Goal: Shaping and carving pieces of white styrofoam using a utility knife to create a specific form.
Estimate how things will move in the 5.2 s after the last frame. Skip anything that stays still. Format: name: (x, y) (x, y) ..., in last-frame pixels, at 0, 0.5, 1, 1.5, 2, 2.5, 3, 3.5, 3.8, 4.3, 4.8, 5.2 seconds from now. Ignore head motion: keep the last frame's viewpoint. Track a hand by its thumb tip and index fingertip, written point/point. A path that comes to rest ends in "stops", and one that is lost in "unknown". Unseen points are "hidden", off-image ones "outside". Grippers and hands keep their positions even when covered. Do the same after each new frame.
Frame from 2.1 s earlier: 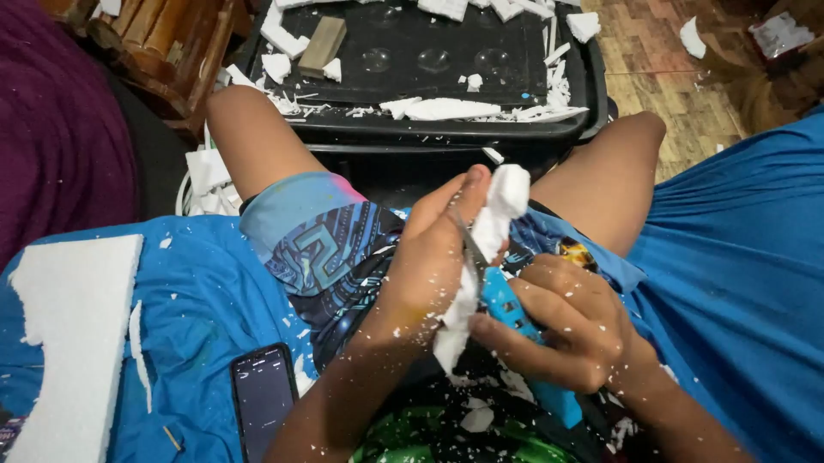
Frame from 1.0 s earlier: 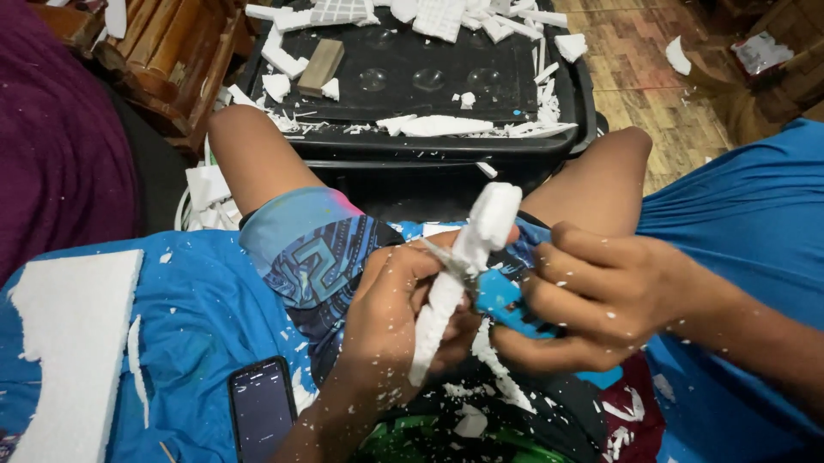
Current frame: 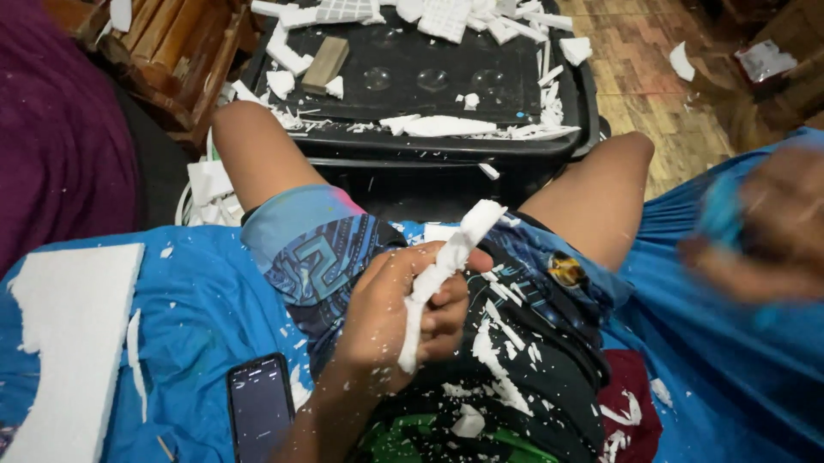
blue utility knife: (727, 231) (539, 311) (550, 307) (544, 289) (683, 200) (558, 262) (538, 248) (554, 235) (565, 235) (553, 258) (549, 252) (539, 255)
narrow styrofoam strip: (444, 270) (462, 275) (452, 273) (468, 288) (439, 284) (447, 240) (407, 234) (498, 268) (523, 268) (494, 266) (493, 265) (480, 255)
left hand: (433, 252)/(482, 259) (450, 255)/(495, 254) (438, 253)/(481, 255) (465, 264)/(485, 274) (435, 250)/(460, 277) (442, 234)/(454, 214) (419, 234)/(396, 202) (505, 301)/(483, 246) (522, 296)/(514, 248) (493, 268)/(514, 241) (499, 275)/(505, 243) (488, 265)/(495, 234)
right hand: (687, 241)/(712, 193) (545, 299)/(522, 319) (545, 295)/(533, 310) (548, 267)/(529, 293) (678, 192)/(664, 189) (537, 254)/(539, 251) (545, 290)/(521, 262) (563, 257)/(522, 223) (553, 261)/(521, 224) (553, 249)/(529, 269) (546, 254)/(548, 283) (534, 261)/(528, 283)

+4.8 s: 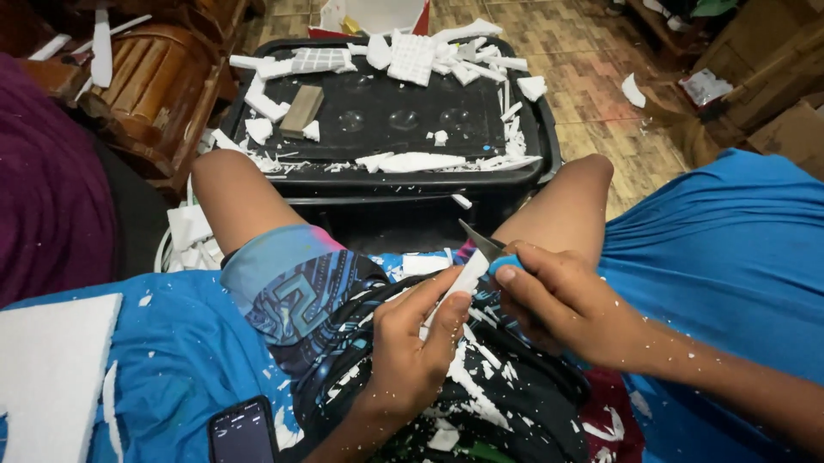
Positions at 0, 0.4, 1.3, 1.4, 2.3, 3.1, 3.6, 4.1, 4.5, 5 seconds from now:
blue utility knife: (510, 274) (501, 278) (509, 267) (503, 272) (509, 268) (506, 266) (500, 274) (491, 299) (509, 261) (501, 289)
narrow styrofoam strip: (457, 291) (444, 282) (454, 288) (450, 288) (454, 284) (462, 277) (453, 281) (406, 257) (444, 283) (453, 279)
left hand: (462, 300)/(468, 269) (452, 291)/(458, 261) (462, 298)/(462, 269) (459, 295)/(461, 262) (462, 297)/(464, 263) (462, 306)/(464, 257) (449, 301)/(458, 266) (411, 279)/(405, 242) (450, 302)/(452, 268) (453, 302)/(457, 267)
right hand: (507, 276)/(512, 304) (496, 284)/(493, 306) (506, 269)/(510, 294) (502, 276)/(491, 293) (508, 272)/(507, 296) (505, 271)/(502, 293) (498, 282)/(499, 310) (488, 303)/(501, 328) (506, 265)/(502, 286) (493, 285)/(491, 308)

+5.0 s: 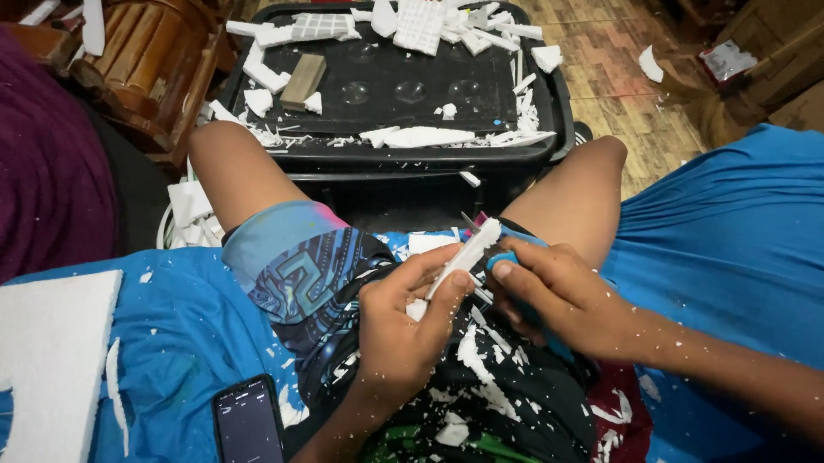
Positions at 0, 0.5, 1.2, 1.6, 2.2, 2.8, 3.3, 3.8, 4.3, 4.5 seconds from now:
blue utility knife: (509, 273) (496, 281) (511, 263) (500, 267) (550, 221) (541, 201) (546, 215) (550, 226) (480, 120) (470, 123)
narrow styrofoam strip: (461, 262) (435, 241) (467, 257) (457, 245) (439, 217) (376, 110) (394, 148) stops
leaf-shaped grooved styrofoam piece: (384, 17) (384, 17) (384, 17) (384, 17) (384, 17) (384, 17) outside (400, 28) (439, 123) (429, 101)
left hand: (459, 285)/(465, 250) (437, 266)/(434, 233) (466, 280)/(466, 248) (458, 264)/(457, 234) (434, 218)/(433, 211) (371, 130)/(370, 120) (360, 110)/(342, 123) (373, 99)/(373, 88) (401, 109)/(393, 93) (421, 112)/(413, 107)
right hand: (501, 269)/(497, 293) (490, 287)/(502, 313) (508, 264)/(499, 287) (497, 274)/(496, 296) (538, 193)/(532, 212) (531, 179)/(530, 203) unknown

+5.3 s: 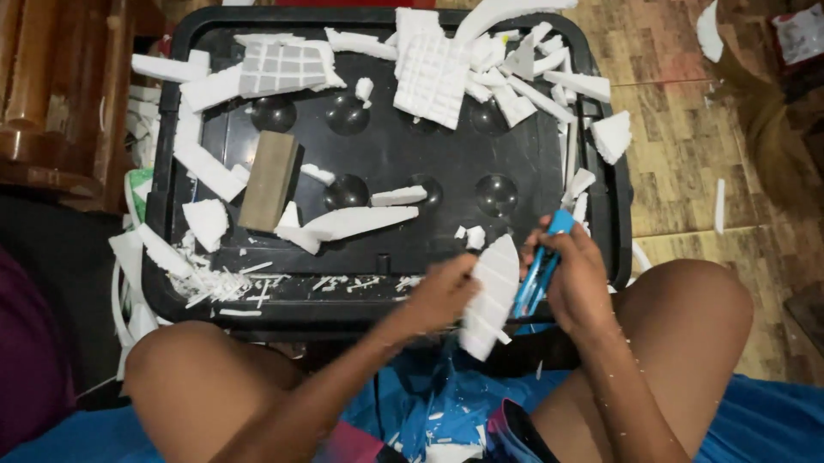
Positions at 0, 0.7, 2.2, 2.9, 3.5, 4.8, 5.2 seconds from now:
blue utility knife: (547, 251) (553, 249) (486, 261) (512, 247) (491, 257) (488, 280) (485, 295)
leaf-shaped grooved styrofoam piece: (489, 296) (460, 243) (461, 240) (461, 237) (457, 239) (449, 247) (445, 254)
left hand: (472, 281)/(480, 269) (430, 240)/(440, 228) (448, 258)/(445, 241) (450, 257)/(446, 240) (452, 258)/(447, 241) (457, 259)/(441, 247) (454, 261)/(439, 247)
right hand: (545, 236)/(549, 220) (560, 229)/(553, 219) (492, 266)/(487, 233) (512, 252)/(511, 214) (497, 268)/(489, 230) (495, 298)/(485, 264) (491, 312)/(480, 277)

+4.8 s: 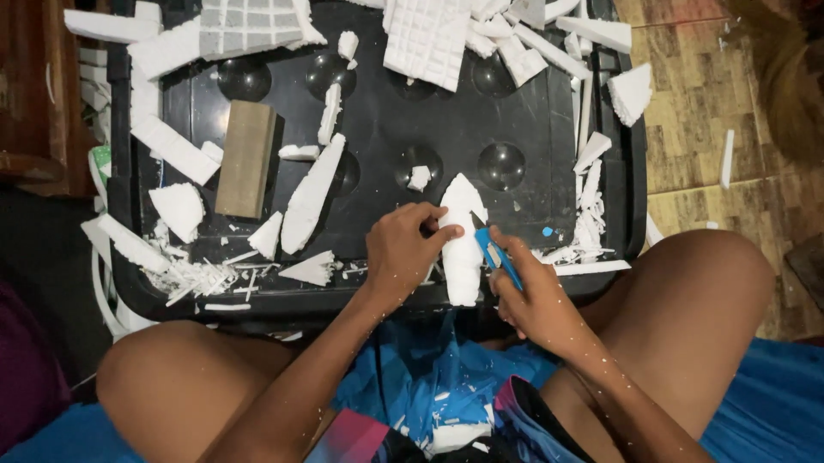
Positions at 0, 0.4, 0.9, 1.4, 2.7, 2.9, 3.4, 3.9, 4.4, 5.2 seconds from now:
blue utility knife: (494, 253) (492, 270) (489, 306) (487, 342) (462, 243) (460, 244) (463, 264) (468, 299) (467, 366) (515, 244)
leaf-shaped grooved styrofoam piece: (462, 239) (460, 241) (460, 242) (460, 241) (463, 227) (461, 227) (464, 231) (465, 244) (466, 243) (467, 264)
left hand: (460, 230)/(442, 215) (457, 232)/(439, 216) (455, 234)/(438, 218) (454, 232)/(440, 219) (446, 236)/(441, 220) (442, 235)/(442, 219) (449, 233)/(441, 221) (449, 236)/(441, 224) (448, 236)/(441, 221) (456, 244)/(457, 233)
right hand: (503, 274)/(491, 235) (498, 289)/(485, 250) (496, 332)/(487, 284) (490, 373)/(483, 322) (460, 269)/(468, 217) (458, 266)/(466, 215) (461, 291)/(468, 239) (466, 340)/(474, 279) (461, 426)/(475, 354) (491, 238)/(493, 245)

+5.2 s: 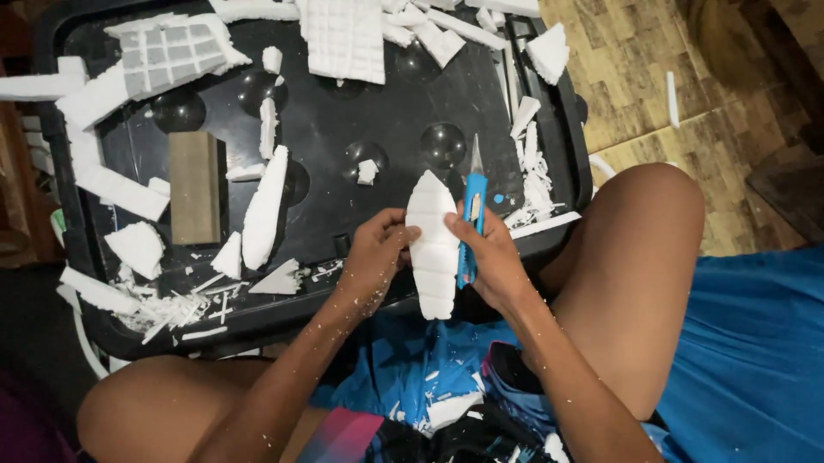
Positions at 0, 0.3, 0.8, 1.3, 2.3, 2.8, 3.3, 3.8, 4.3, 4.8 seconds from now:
blue utility knife: (472, 216) (471, 219) (442, 231) (440, 229) (432, 237) (443, 245) (443, 243) (435, 247) (446, 239) (447, 241)
leaf-shaped grooved styrofoam piece: (433, 244) (423, 239) (399, 221) (402, 223) (392, 221) (389, 230) (381, 217) (383, 215) (370, 211) (385, 215)
left hand: (418, 227)/(420, 218) (411, 226)/(414, 213) (387, 217)/(377, 205) (391, 220)/(381, 209) (382, 213)/(371, 203) (377, 216)/(372, 205) (369, 207)/(360, 195) (374, 209)/(362, 197) (356, 207)/(349, 196) (375, 211)/(363, 195)
right hand: (449, 215)/(453, 221) (443, 210)/(457, 223) (434, 224)/(427, 247) (431, 222)/(429, 249) (419, 238)/(425, 260) (432, 245)/(439, 268) (433, 247)/(440, 268) (426, 251)/(438, 274) (438, 246)/(448, 267) (433, 247)/(446, 270)

